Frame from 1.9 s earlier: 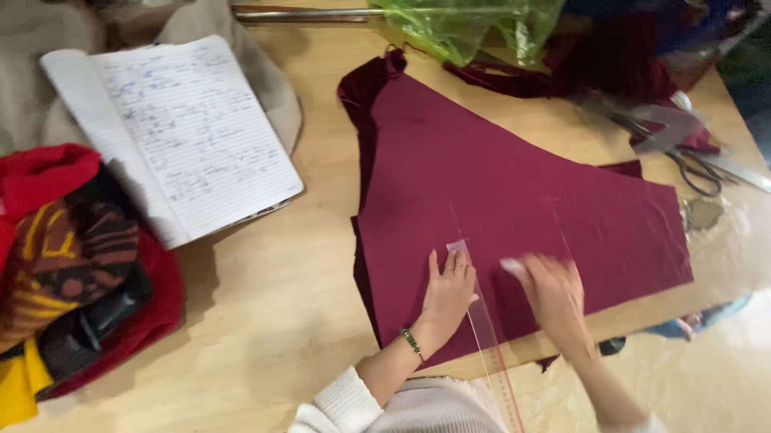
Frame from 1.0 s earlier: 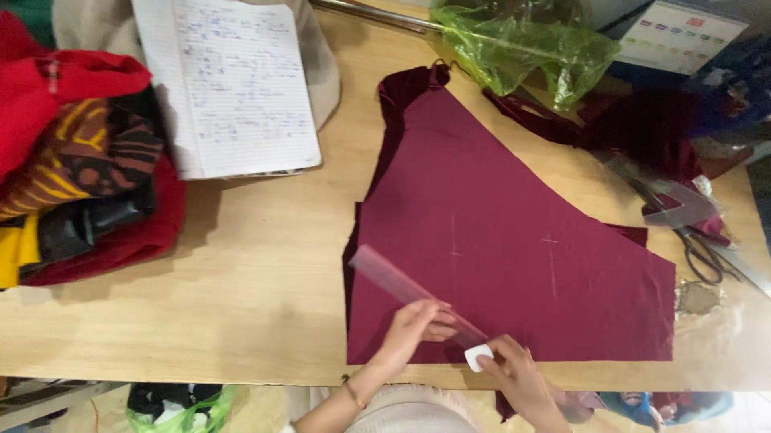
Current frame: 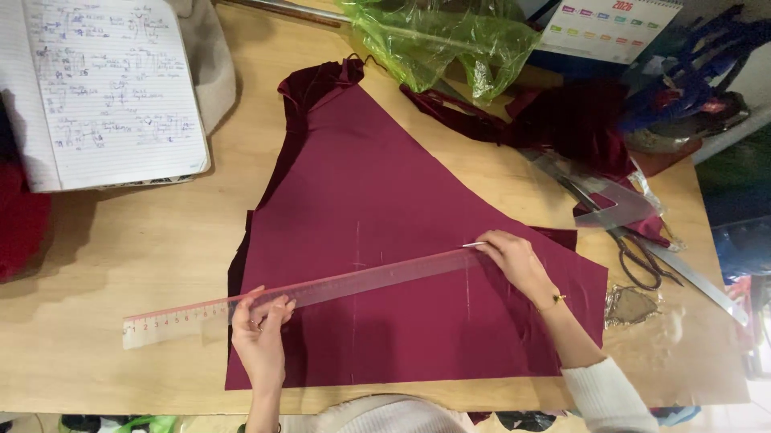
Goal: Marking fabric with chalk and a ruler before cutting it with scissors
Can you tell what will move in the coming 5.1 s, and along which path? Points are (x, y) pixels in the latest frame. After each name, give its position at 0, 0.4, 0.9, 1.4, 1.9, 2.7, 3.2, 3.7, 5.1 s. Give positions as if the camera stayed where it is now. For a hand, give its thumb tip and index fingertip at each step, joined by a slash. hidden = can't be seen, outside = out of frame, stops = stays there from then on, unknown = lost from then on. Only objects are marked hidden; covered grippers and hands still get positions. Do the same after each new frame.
clear straight ruler with red markings: (319, 290) (320, 285) (340, 278) (329, 296) (385, 352) (429, 337) (510, 365) (552, 386) (557, 399)
white tailor's chalk: (473, 245) (466, 245) (390, 256) (308, 344) (443, 399) (453, 429) outside outside outside
left hand: (279, 301)/(264, 292) (281, 297)/(265, 286) (279, 287)/(270, 282) (267, 311)/(261, 306) (350, 341)/(354, 336) (281, 202)/(269, 175) (446, 286)/(444, 251) (543, 327)/(546, 288) (543, 329)/(545, 287)
right hand: (478, 247)/(478, 247) (469, 244)/(476, 247) (391, 258)/(401, 256) (318, 342)/(323, 342) (446, 399)/(456, 405) outside outside outside outside

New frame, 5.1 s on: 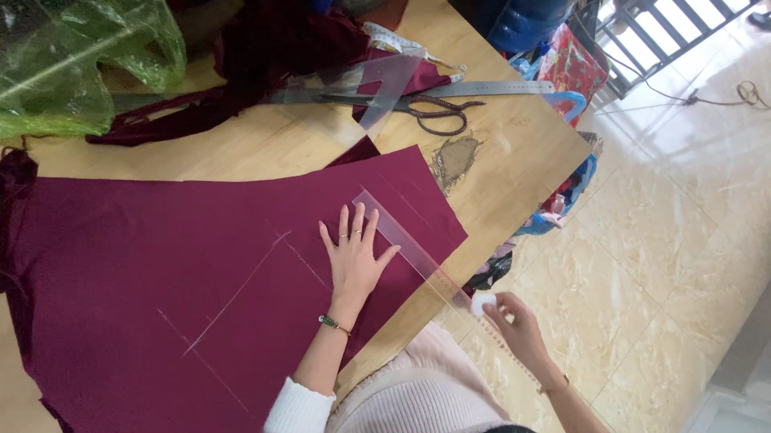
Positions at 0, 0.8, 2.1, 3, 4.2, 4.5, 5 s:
clear straight ruler with red markings: (448, 289) (446, 287) (510, 322) (502, 314) (499, 315) (501, 310) (468, 268)
white tailor's chalk: (483, 303) (372, 187) (479, 297) (467, 281) (424, 224) (448, 229) (485, 237)
left hand: (398, 246)/(373, 211) (410, 246)/(378, 212) (460, 294)/(450, 254) (442, 274)/(435, 249) (459, 285)/(447, 251) (458, 285)/(448, 248) (404, 235)/(365, 200)
right hand: (486, 305)/(486, 311) (376, 185)/(378, 187) (485, 297)/(489, 307) (471, 281)/(472, 288) (430, 220)/(431, 222) (455, 206)/(457, 211) (488, 238)/(488, 234)

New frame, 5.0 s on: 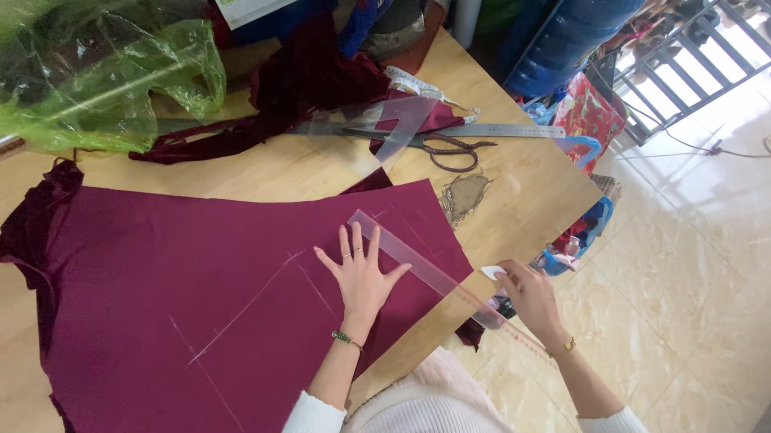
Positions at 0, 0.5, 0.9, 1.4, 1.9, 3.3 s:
clear straight ruler with red markings: (472, 303) (474, 296) (471, 291) (471, 290) (451, 283) (350, 287)
white tailor's chalk: (492, 273) (477, 273) (458, 263) (434, 250) (371, 184) (415, 328)
large burgundy fabric piece: (229, 295) (229, 295) (229, 295) (229, 295) (229, 295) (225, 328)
left hand: (411, 265)/(376, 228) (402, 258)/(369, 219) (406, 255)/(367, 220) (410, 254)/(368, 220) (410, 254)/(368, 220) (107, 423)/(58, 417)
right hand: (494, 275)/(495, 271) (478, 275)/(479, 270) (461, 267)/(463, 263) (435, 252)/(438, 252) (377, 185)/(378, 184) (418, 327)/(420, 333)

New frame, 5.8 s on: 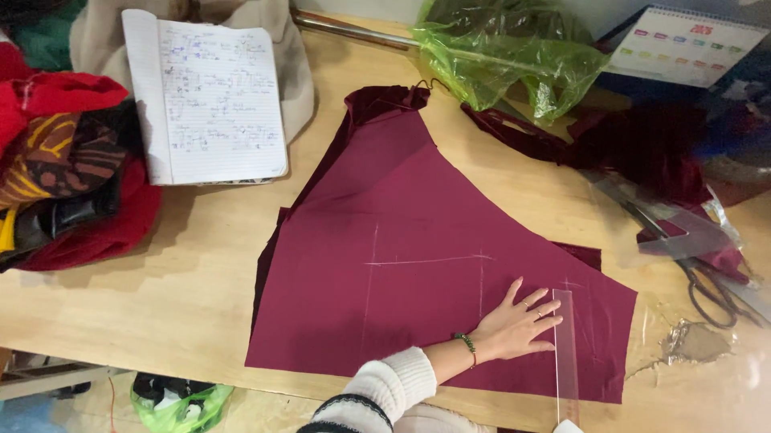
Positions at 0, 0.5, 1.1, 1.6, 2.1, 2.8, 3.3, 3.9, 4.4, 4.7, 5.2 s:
clear straight ruler with red markings: (566, 385) (566, 384) (564, 406) (572, 420) (572, 422) (569, 420) (569, 406) (484, 403) (476, 418) stops
white tailor's chalk: hidden outside outside outside outside (565, 291) (612, 380) outside outside outside outside
left hand: (554, 348)/(560, 317) (556, 348)/(560, 319) (555, 347)/(563, 319) (555, 347)/(562, 318) (556, 346)/(562, 317) (563, 364)/(561, 323) (565, 362)/(560, 320) (485, 353)/(487, 314) (471, 350)/(476, 320) stops

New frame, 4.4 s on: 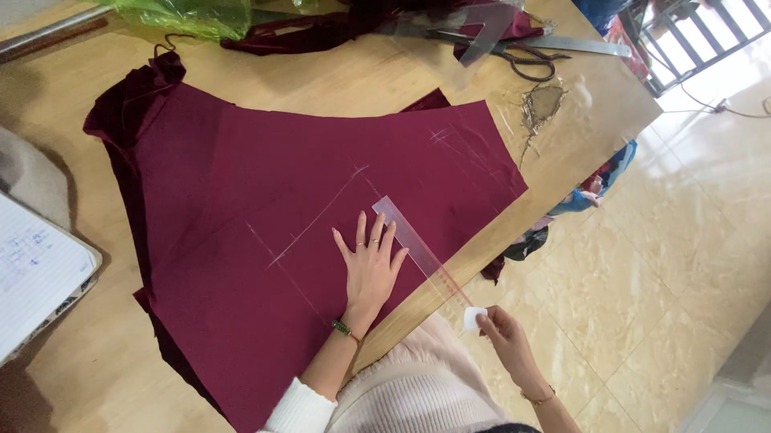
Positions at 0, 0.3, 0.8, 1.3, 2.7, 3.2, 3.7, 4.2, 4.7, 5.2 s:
clear straight ruler with red markings: (449, 289) (451, 290) (448, 286) (451, 297) (424, 249) (369, 234) (363, 231) (365, 230) (364, 233) (369, 227)
white tailor's chalk: (475, 319) (479, 316) (474, 311) (455, 256) (465, 274) (456, 133) (452, 101) (448, 99) (444, 104) (379, 193)
left hand: (407, 248)/(392, 223) (405, 247)/(391, 228) (408, 249)/(388, 224) (411, 250)/(391, 227) (460, 250)/(451, 258) (356, 230)/(341, 233) (441, 221)/(405, 198) (440, 217)/(410, 193) (451, 205)/(413, 190) (460, 202)/(424, 181)
right hand: (480, 315)/(479, 329) (484, 314)/(483, 327) (481, 309)/(480, 324) (459, 257)/(464, 260) (468, 269)/(466, 271) (459, 131)/(466, 131) (458, 99)/(462, 106) (453, 99)/(452, 102) (447, 104)/(446, 105) (383, 192)/(381, 193)

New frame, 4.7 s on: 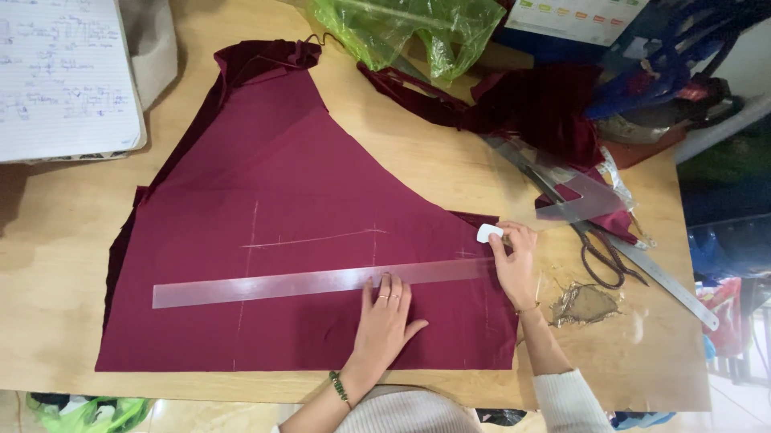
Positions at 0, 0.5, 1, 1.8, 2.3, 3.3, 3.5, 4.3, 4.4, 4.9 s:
clear straight ruler with red markings: (337, 281) (347, 280) (341, 280) (338, 295) (312, 354) (400, 331) (410, 349) (422, 422) (425, 422) (422, 428)
white tailor's chalk: (489, 233) (374, 261) (515, 249) (429, 355) (366, 373) (408, 425) outside outside outside outside
large burgundy fabric piece: (289, 235) (289, 235) (289, 235) (289, 235) (289, 235) (266, 224) (255, 224) (270, 220) stops
left hand: (427, 321)/(405, 281) (438, 325)/(421, 281) (432, 314)/(420, 275) (376, 297)/(358, 277) (370, 363)/(362, 359) (258, 216)/(250, 174) (250, 206)/(239, 172) (415, 347)/(428, 310) (414, 348)/(427, 313) (412, 349)/(428, 320)
right hand: (491, 236)/(491, 236) (376, 263)/(376, 262) (520, 255)/(520, 255) (431, 358)/(430, 351) (365, 373)/(367, 374) (415, 426)/(407, 431) outside outside outside outside

